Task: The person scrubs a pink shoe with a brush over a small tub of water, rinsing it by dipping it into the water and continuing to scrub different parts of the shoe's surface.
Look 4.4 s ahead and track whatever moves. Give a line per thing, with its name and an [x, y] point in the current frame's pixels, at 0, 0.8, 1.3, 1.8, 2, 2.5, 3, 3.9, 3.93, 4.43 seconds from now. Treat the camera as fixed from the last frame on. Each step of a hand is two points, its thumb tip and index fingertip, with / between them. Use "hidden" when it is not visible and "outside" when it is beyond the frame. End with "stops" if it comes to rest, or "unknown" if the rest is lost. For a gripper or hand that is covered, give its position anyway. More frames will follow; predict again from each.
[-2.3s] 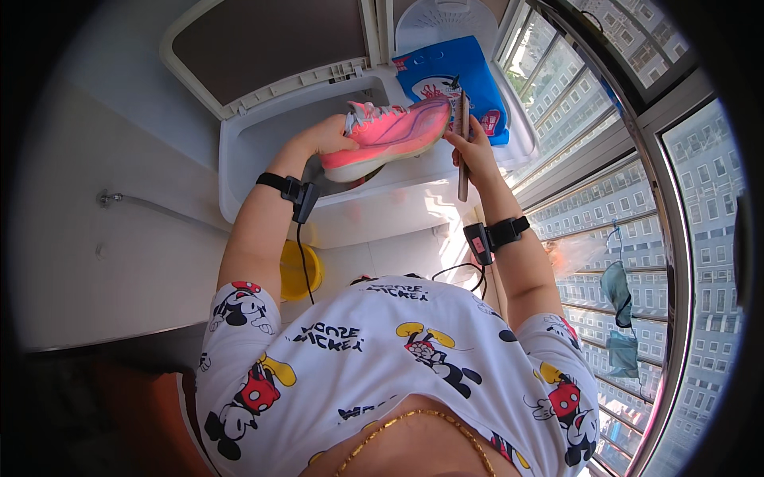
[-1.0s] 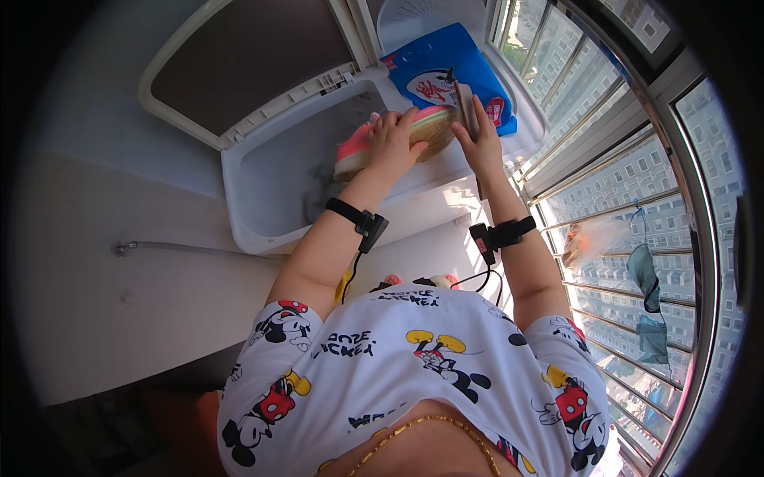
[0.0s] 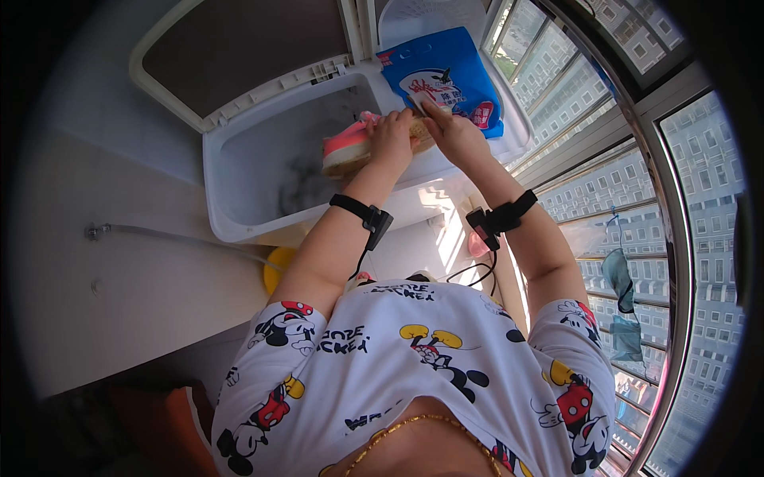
long-handled scrub brush: [439, 124] [432, 125] [467, 131] [428, 125] [464, 130] [427, 123] [461, 127] [447, 122] [461, 122] [434, 127]
left hand: [414, 136]/[409, 109] [410, 137]/[406, 113] [411, 136]/[404, 115] [406, 140]/[399, 116] [409, 139]/[402, 116] [407, 138]/[401, 117] [408, 138]/[394, 107] stops
right hand: [425, 122]/[423, 106] [430, 113]/[428, 99] [443, 109]/[442, 97] [425, 116]/[424, 100] [439, 109]/[438, 98] [426, 113]/[424, 99] [437, 107]/[436, 95] [433, 111]/[431, 98] [438, 109]/[436, 96] [428, 117]/[427, 102]

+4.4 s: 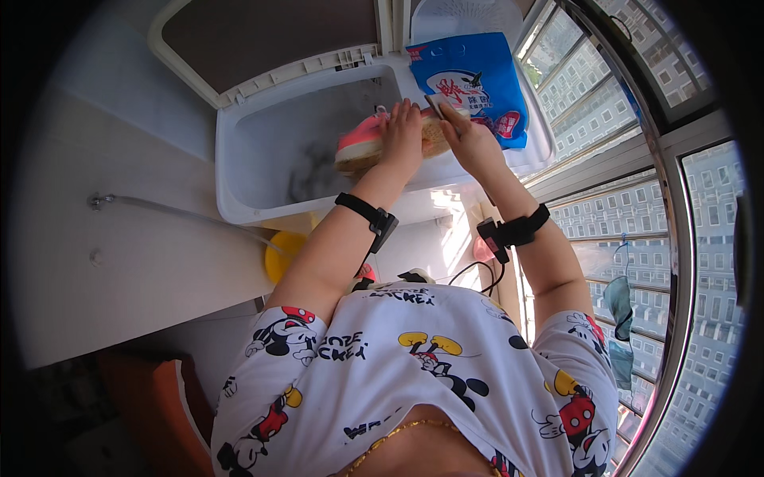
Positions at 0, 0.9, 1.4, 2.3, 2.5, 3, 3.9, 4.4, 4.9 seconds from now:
long-handled scrub brush: [454, 130] [462, 124] [429, 135] [448, 151] [473, 142] [484, 139] [461, 145] [486, 146] [459, 152]
left hand: [424, 139]/[414, 102] [426, 130]/[391, 84] [421, 138]/[410, 99] [421, 149]/[419, 119] [424, 150]/[423, 124] [434, 154]/[436, 127] [439, 146]/[409, 95] stops
right hand: [449, 118]/[450, 103] [443, 112]/[446, 92] [430, 125]/[429, 106] [443, 155]/[442, 129] [461, 137]/[462, 116] [464, 136]/[468, 116] [453, 141]/[454, 119] [468, 131]/[473, 112] [448, 146]/[449, 124]

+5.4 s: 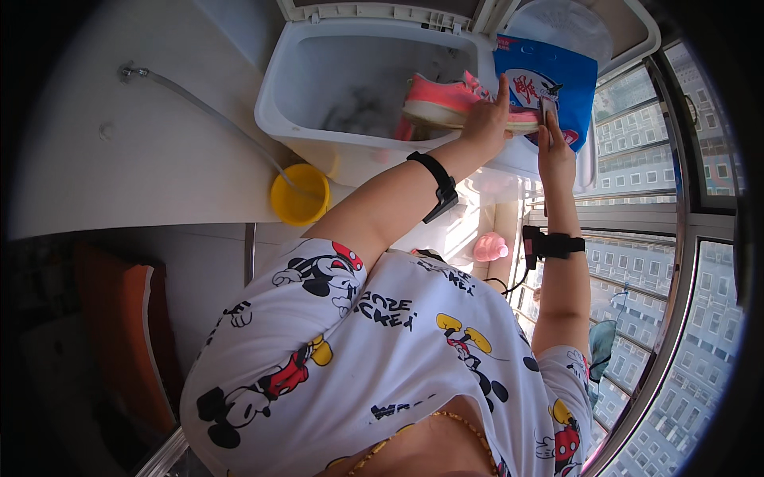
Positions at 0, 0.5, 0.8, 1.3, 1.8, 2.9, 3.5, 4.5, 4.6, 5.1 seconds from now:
pink sneaker: [468, 105] [476, 109] [477, 111] [499, 113] [501, 109] [497, 109] [434, 83] [356, 98] [352, 96] [307, 89]
long-handled scrub brush: [549, 141] [530, 133] [538, 127] [524, 133] [479, 134] [477, 136] [448, 98] [402, 143] [401, 148] [366, 131]
left hand: [508, 134]/[499, 76] [433, 125]/[442, 78] [448, 132]/[443, 85] [475, 135]/[465, 93] [471, 135]/[463, 99] [476, 135]/[473, 106] [429, 110]/[403, 75] [371, 118]/[357, 96] [366, 119]/[352, 96] [327, 114]/[305, 90]
right hand: [532, 125]/[539, 108] [516, 120]/[523, 102] [527, 111]/[536, 96] [504, 119]/[510, 101] [476, 124]/[484, 105] [468, 132]/[471, 109] [433, 95]/[438, 71] [386, 119]/[387, 100] [385, 126]/[386, 105] [340, 117]/[346, 97]

